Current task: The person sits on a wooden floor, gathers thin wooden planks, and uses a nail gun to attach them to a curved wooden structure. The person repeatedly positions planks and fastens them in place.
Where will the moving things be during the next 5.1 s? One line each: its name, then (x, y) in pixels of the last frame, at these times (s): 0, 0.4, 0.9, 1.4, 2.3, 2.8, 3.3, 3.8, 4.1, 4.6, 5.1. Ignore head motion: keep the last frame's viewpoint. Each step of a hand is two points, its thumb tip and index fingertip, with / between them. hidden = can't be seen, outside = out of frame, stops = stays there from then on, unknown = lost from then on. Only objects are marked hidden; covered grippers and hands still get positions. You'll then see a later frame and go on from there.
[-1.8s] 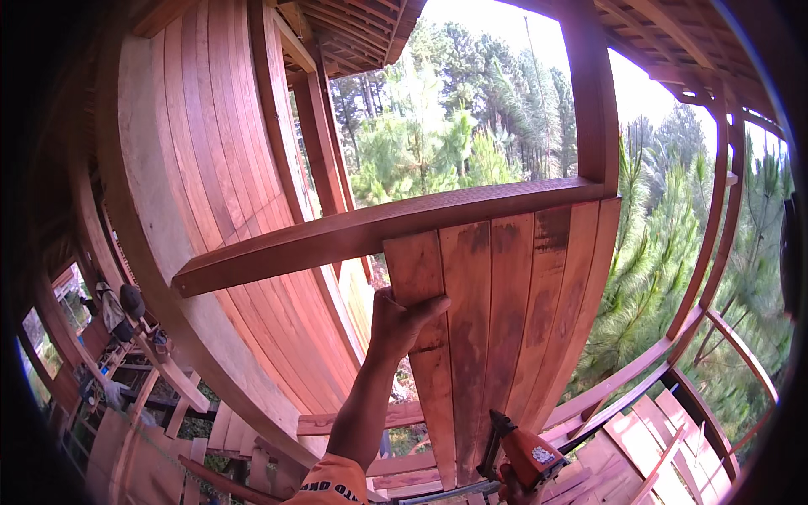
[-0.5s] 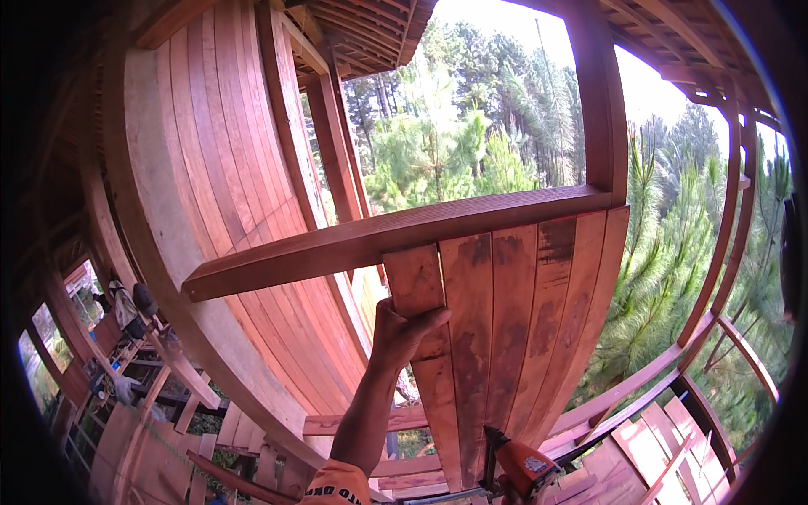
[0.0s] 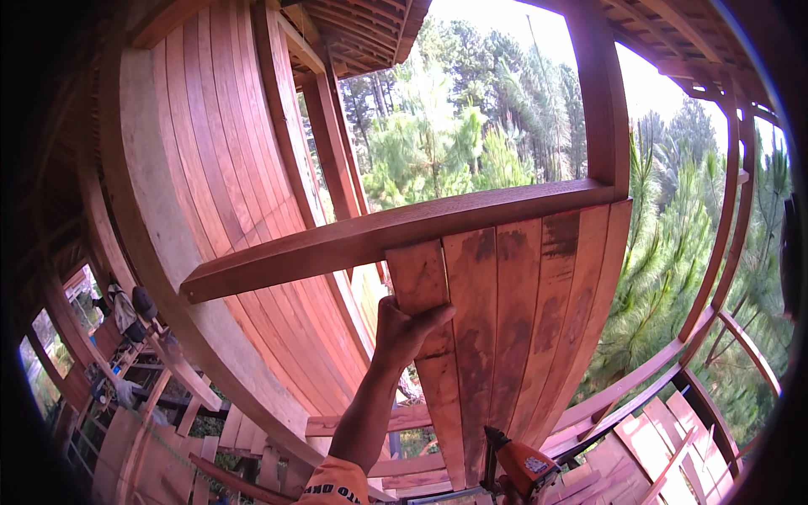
orange pneumatic nail gun: (523, 465) (524, 467) (544, 448) (558, 428) (566, 400) (561, 418) (547, 439) (546, 432) (545, 433) (554, 345) (522, 295)
left hand: (448, 309)/(442, 294) (449, 309)/(443, 293) (452, 307)/(446, 291) (451, 306)/(445, 290) (458, 306)/(454, 291) (451, 303)/(444, 281) (449, 298)/(441, 278) (450, 297)/(444, 277) (447, 297)/(440, 277) (454, 295)/(448, 280) (454, 294)/(451, 282)
right hand: (503, 472)/(505, 460) (504, 474)/(505, 463) (522, 465)/(526, 464) (534, 445)/(529, 455) (535, 425)/(536, 429) (521, 444)/(527, 437) (509, 458)/(518, 445) (505, 455)/(517, 440) (508, 450)/(518, 441) (522, 381)/(542, 355) (497, 336)/(505, 314)

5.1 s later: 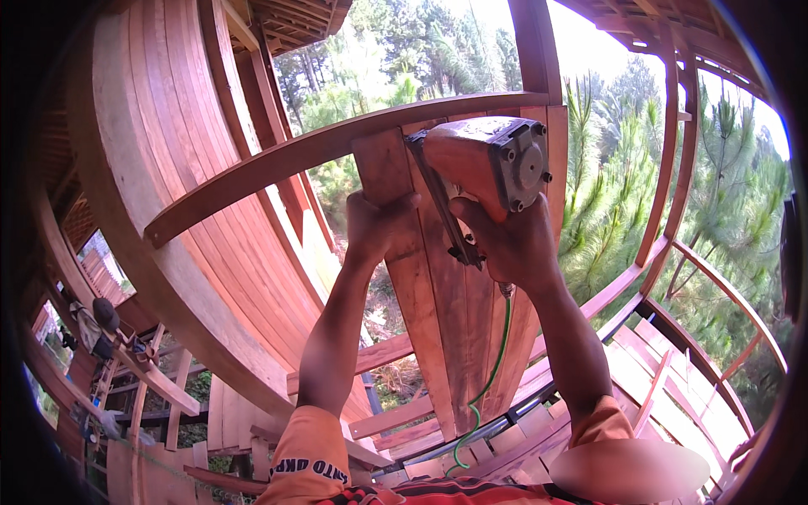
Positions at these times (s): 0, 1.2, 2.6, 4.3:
orange pneumatic nail gun: (480, 164) (464, 171) (452, 160) (538, 352)
reddish wooden plank: (409, 265) (412, 276) (413, 276) (414, 303)
left hand: (413, 199)/(408, 192) (419, 202)/(413, 196) (386, 177)/(398, 203) (428, 262)/(403, 244)
right hand: (464, 205)/(468, 187) (449, 208)/(455, 186) (433, 197)/(440, 176) (506, 384)/(515, 365)

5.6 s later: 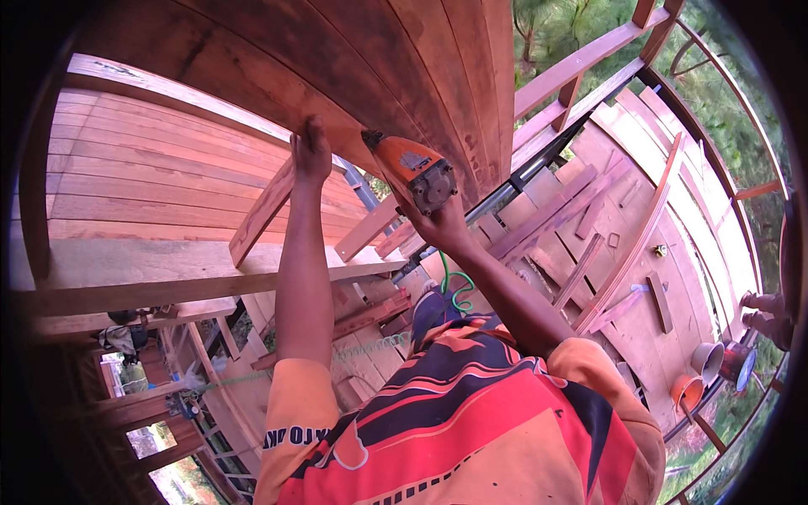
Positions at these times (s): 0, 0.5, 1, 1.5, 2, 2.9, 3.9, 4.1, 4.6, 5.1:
orange pneumatic nail gun: (412, 169) (393, 167) (385, 174) (384, 176) (381, 170) (391, 166) (375, 180) (377, 182) (378, 179) (385, 174)
reddish wooden plank: (259, 86) (261, 91) (261, 90) (261, 75) (263, 74) (266, 78) (266, 74) (268, 76) (273, 77) (274, 74)
left hand: (314, 119)/(321, 120) (302, 111)/(308, 117) (310, 110)/(314, 107) (316, 102)/(318, 102) (322, 104)/(317, 103) (324, 111)/(324, 94) (323, 125)/(327, 98) stops
right hand: (401, 200)/(402, 183) (389, 193)/(394, 161) (383, 202)/(390, 160) (386, 203)/(386, 186) (383, 201)/(385, 181) (390, 196)/(389, 180) (380, 209)/(379, 188) (379, 210)/(378, 188) (380, 210)/(379, 183) (386, 206)/(386, 182)

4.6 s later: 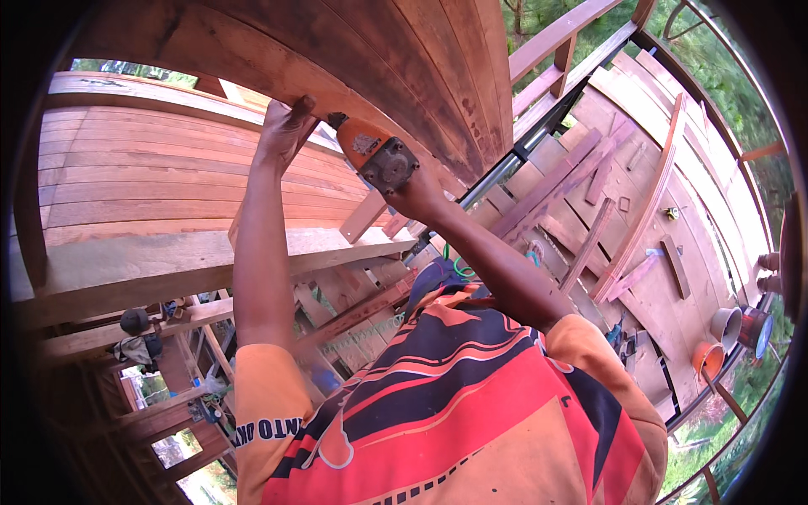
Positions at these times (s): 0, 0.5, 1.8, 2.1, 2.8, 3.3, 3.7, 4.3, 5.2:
orange pneumatic nail gun: (374, 151) (380, 145) (474, 200) (517, 229) (518, 207) (511, 214) (497, 219) (486, 211) (477, 209)
reddish wooden plank: (259, 63) (259, 60) (285, 101) (285, 101) (389, 143) (385, 145) (373, 133) (369, 142) (363, 132)
left hand: (310, 98)/(314, 75) (313, 98)/(316, 76) (365, 190)/(357, 186) (426, 206)/(416, 198) (439, 170)/(435, 160) (440, 169)/(436, 162) (443, 171)/(438, 164) (436, 170)/(427, 161) (439, 170)/(437, 162)
right hand: (379, 184)/(376, 155) (385, 178)/(383, 154) (457, 218)/(466, 201) (495, 231)/(506, 226) (500, 209)/(506, 204) (491, 217)/(495, 206) (493, 223)/(488, 210) (471, 221)/(473, 210) (465, 220)/(467, 211)

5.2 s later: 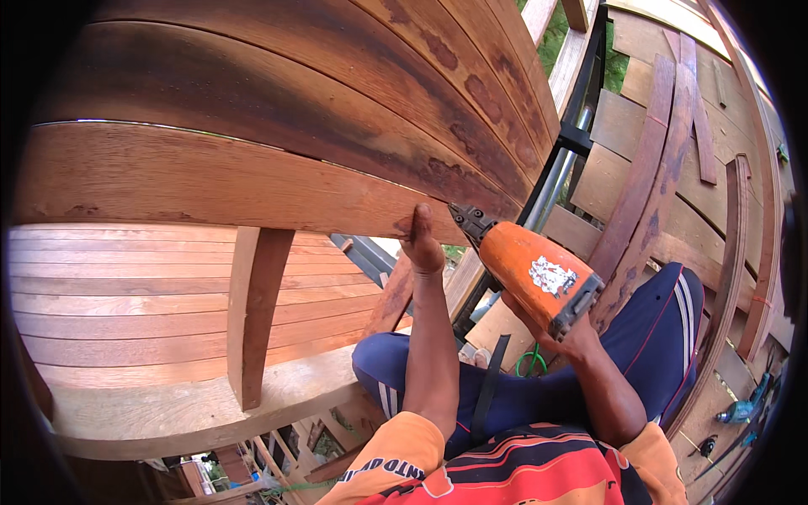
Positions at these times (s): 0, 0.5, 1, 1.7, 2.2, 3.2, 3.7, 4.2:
orange pneumatic nail gun: (530, 271) (481, 289) (436, 271) (412, 273) (415, 254) (402, 273) (365, 300) (580, 250)
reddish wooden plank: (234, 183) (227, 198) (222, 200) (221, 195) (200, 170) (201, 163) (267, 180) (312, 205)
left hand: (418, 207)/(411, 192) (431, 223)/(422, 207) (428, 228)/(419, 212) (423, 232)/(413, 216) (418, 227)/(408, 211) (415, 230)/(402, 215) (409, 221)/(393, 206) (400, 199)/(381, 178)
right hand: (508, 308)/(507, 286) (468, 350)/(453, 270) (434, 337)/(420, 254) (413, 320)/(402, 239) (419, 328)/(420, 280) (417, 344)/(402, 284) (390, 328)/(366, 274) (559, 267)/(564, 251)

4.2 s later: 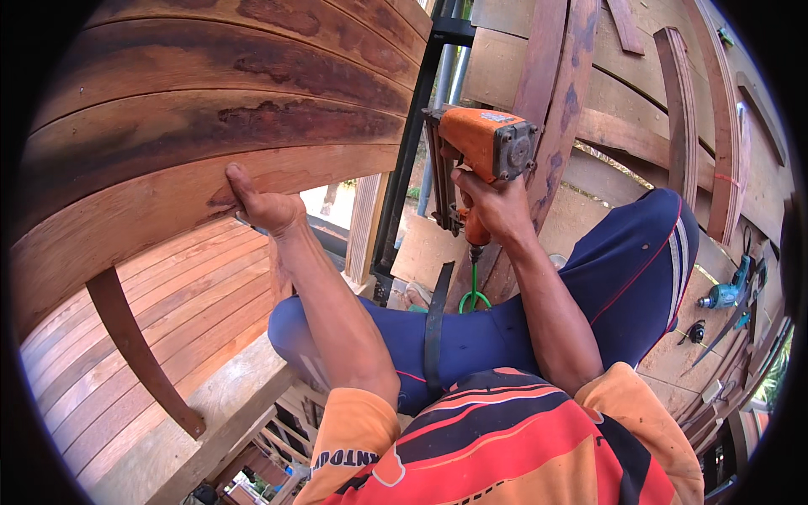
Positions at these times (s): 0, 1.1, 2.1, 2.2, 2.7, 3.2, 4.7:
orange pneumatic nail gun: (477, 149) (484, 128) (528, 96) (535, 93) (486, 149) (477, 140) (444, 174)
reddish wooden plank: (183, 202) (188, 202) (185, 206) (186, 205) (213, 207) (234, 200) (265, 175)
left hand: (230, 166)/(218, 148) (229, 170)/(221, 155) (337, 149)/(321, 147) (338, 147)/(317, 142) (337, 154)/(319, 142) (347, 152)/(328, 137) (323, 156)/(303, 138)
right hand: (454, 176)/(457, 155) (452, 148)/(456, 123) (496, 115)/(501, 91) (499, 108)/(506, 89) (440, 174)/(451, 161) (453, 161)/(457, 141) (431, 190)/(427, 172)

